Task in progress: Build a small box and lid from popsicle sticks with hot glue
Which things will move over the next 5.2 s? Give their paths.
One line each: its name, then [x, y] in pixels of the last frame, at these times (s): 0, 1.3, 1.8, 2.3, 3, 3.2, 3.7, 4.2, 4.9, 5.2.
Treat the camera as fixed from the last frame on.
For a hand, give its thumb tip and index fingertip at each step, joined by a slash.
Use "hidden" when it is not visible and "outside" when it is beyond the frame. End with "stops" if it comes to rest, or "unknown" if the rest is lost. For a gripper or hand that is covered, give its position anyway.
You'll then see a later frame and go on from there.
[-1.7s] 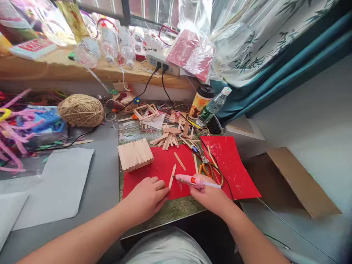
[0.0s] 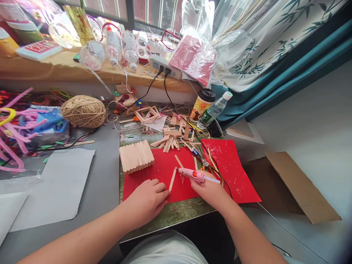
pink hot glue gun: [195, 175] [248, 164] [237, 164] stops
wooden popsicle stick: [173, 180] [175, 181] [178, 180] [176, 180] [177, 182] [178, 182] [183, 184] [183, 181] [213, 170] [229, 166]
left hand: [166, 200]/[171, 196] [168, 195]/[163, 195] [168, 185]/[170, 182] [167, 189]/[169, 181] [165, 187]/[169, 177] [165, 187]/[169, 178] [170, 191]/[171, 180] [170, 191]/[171, 181] [142, 178]/[143, 174] [133, 167]/[137, 160]
right hand: [195, 184]/[188, 181] [239, 167]/[239, 165] [233, 168]/[231, 163] [231, 171]/[231, 163] [207, 202]/[209, 190] [194, 196]/[193, 187] [179, 189]/[176, 182] [182, 185]/[180, 180] [214, 171]/[211, 169] [230, 168]/[229, 164]

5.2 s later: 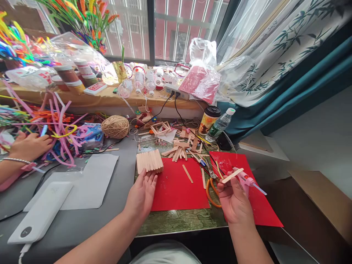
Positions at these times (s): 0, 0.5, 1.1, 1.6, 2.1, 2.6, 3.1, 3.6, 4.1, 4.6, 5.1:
popsicle stick box: [150, 162] [149, 160] [168, 175] stops
wooden popsicle stick: [232, 176] [213, 174] [177, 163] [175, 165] [174, 164] [173, 165] [173, 165] [173, 166] [173, 168] stops
left hand: [145, 169]/[149, 164] [141, 157]/[145, 151] [170, 170]/[169, 164] [170, 169]/[169, 165] [170, 169]/[169, 164] stops
right hand: [231, 177]/[232, 174] [213, 176]/[211, 174] [186, 174]/[180, 164] [181, 174]/[176, 166] [182, 176]/[176, 164] [181, 177]/[174, 164] [182, 176]/[174, 164] [181, 176]/[174, 163] [189, 175]/[187, 166] [184, 176]/[181, 170] [184, 177]/[182, 176]

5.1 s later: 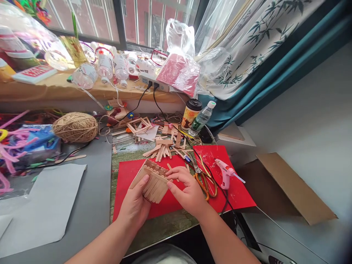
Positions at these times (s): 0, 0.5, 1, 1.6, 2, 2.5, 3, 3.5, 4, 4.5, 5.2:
popsicle stick box: [152, 182] [152, 184] [154, 191] [158, 195] [159, 196] [155, 192] [156, 192] [158, 193] [163, 188] [157, 180] [155, 175]
wooden popsicle stick: [156, 175] [157, 178] [162, 182] [166, 182] [165, 183] [164, 184] [165, 185] [167, 184] [177, 187] [168, 176] [157, 178]
left hand: [149, 175]/[149, 168] [149, 176]/[151, 170] [155, 179]/[161, 176] [166, 187]/[168, 180] [167, 188]/[168, 181] [160, 184]/[161, 179] [163, 186]/[162, 178] [165, 186]/[164, 180] [163, 185]/[165, 178] [156, 180]/[157, 173] [150, 177]/[149, 166]
right hand: [169, 183]/[166, 182] [167, 186]/[166, 188] [162, 190]/[172, 198] [165, 186]/[169, 191] [164, 184]/[168, 190] [164, 192]/[167, 195] [165, 191]/[170, 197] [166, 186]/[170, 193] [172, 177]/[171, 179] [168, 189]/[174, 196] [172, 193]/[173, 183]

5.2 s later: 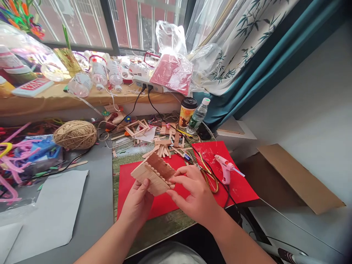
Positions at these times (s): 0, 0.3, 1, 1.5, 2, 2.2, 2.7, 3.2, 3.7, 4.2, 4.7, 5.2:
popsicle stick box: [155, 175] [156, 175] [171, 166] [157, 174] [157, 174] [157, 174] [157, 174] [157, 174] [157, 174] [157, 174] [157, 174] [155, 181]
wooden popsicle stick: [156, 177] [154, 179] [178, 156] [164, 167] [166, 168] [166, 168] [166, 168] [166, 168] [166, 168] [166, 168] [166, 168] [159, 171]
left hand: [148, 178]/[147, 167] [149, 180]/[149, 174] [153, 178]/[150, 178] [153, 188]/[153, 179] [160, 191]/[160, 185] [160, 190]/[161, 184] [165, 197]/[161, 192] [156, 191]/[156, 183] [200, 252]/[204, 227] [66, 186]/[68, 206] [139, 174]/[135, 170] [147, 182]/[148, 162]
right hand: [170, 191]/[170, 181] [172, 194]/[170, 191] [187, 163]/[186, 163] [173, 175]/[172, 167] [172, 197]/[167, 187] [171, 193]/[165, 190] [180, 194]/[181, 192] [197, 201]/[197, 198] outside [273, 219]/[268, 215] [178, 200]/[184, 177] [165, 203]/[170, 168]

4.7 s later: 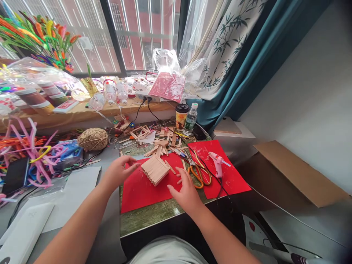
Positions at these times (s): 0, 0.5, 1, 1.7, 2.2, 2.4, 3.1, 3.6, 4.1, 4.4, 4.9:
pink hot glue gun: [217, 161] [217, 161] [217, 161] [217, 161] [217, 161] [217, 161] [218, 159] [182, 171] [175, 172] stops
popsicle stick box: [155, 169] [153, 173] [142, 169] [139, 163] stops
wooden popsicle stick: [161, 162] [155, 164] [141, 159] [137, 154] stops
wooden popsicle stick: [184, 166] [184, 166] [183, 164] [180, 162] [162, 178] [162, 177] [164, 180] stops
left hand: [139, 164]/[136, 163] [145, 169]/[146, 156] [134, 176]/[136, 154] [133, 165]/[136, 161] [155, 193]/[154, 194] [160, 195]/[166, 188] [160, 195]/[168, 186] [157, 190]/[161, 190] [161, 200]/[167, 190] [162, 200]/[167, 191] [161, 200]/[167, 194]
right hand: [170, 185]/[175, 167] [159, 188]/[164, 160] [162, 172]/[164, 156] [183, 166]/[183, 169] [168, 177]/[168, 178] [193, 176]/[193, 175] [211, 163]/[215, 163] [175, 177]/[171, 168] [169, 178]/[162, 170] [170, 178]/[162, 171] [172, 179]/[162, 171]

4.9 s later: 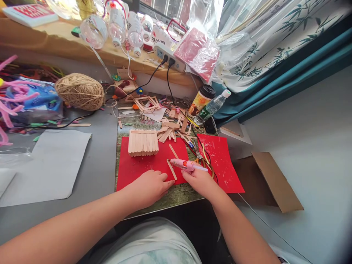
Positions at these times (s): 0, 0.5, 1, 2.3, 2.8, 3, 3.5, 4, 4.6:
pink hot glue gun: [185, 165] [185, 165] [186, 167] [186, 168] [188, 170] [188, 170] [188, 171] [189, 174] [190, 173]
right hand: [184, 172]/[174, 160] [184, 172]/[174, 161] [186, 174]/[175, 164] [187, 175]/[174, 164] [188, 176]/[176, 165] [190, 178]/[177, 167] [186, 176]/[178, 167] [187, 178]/[177, 169] [188, 179]/[179, 170]

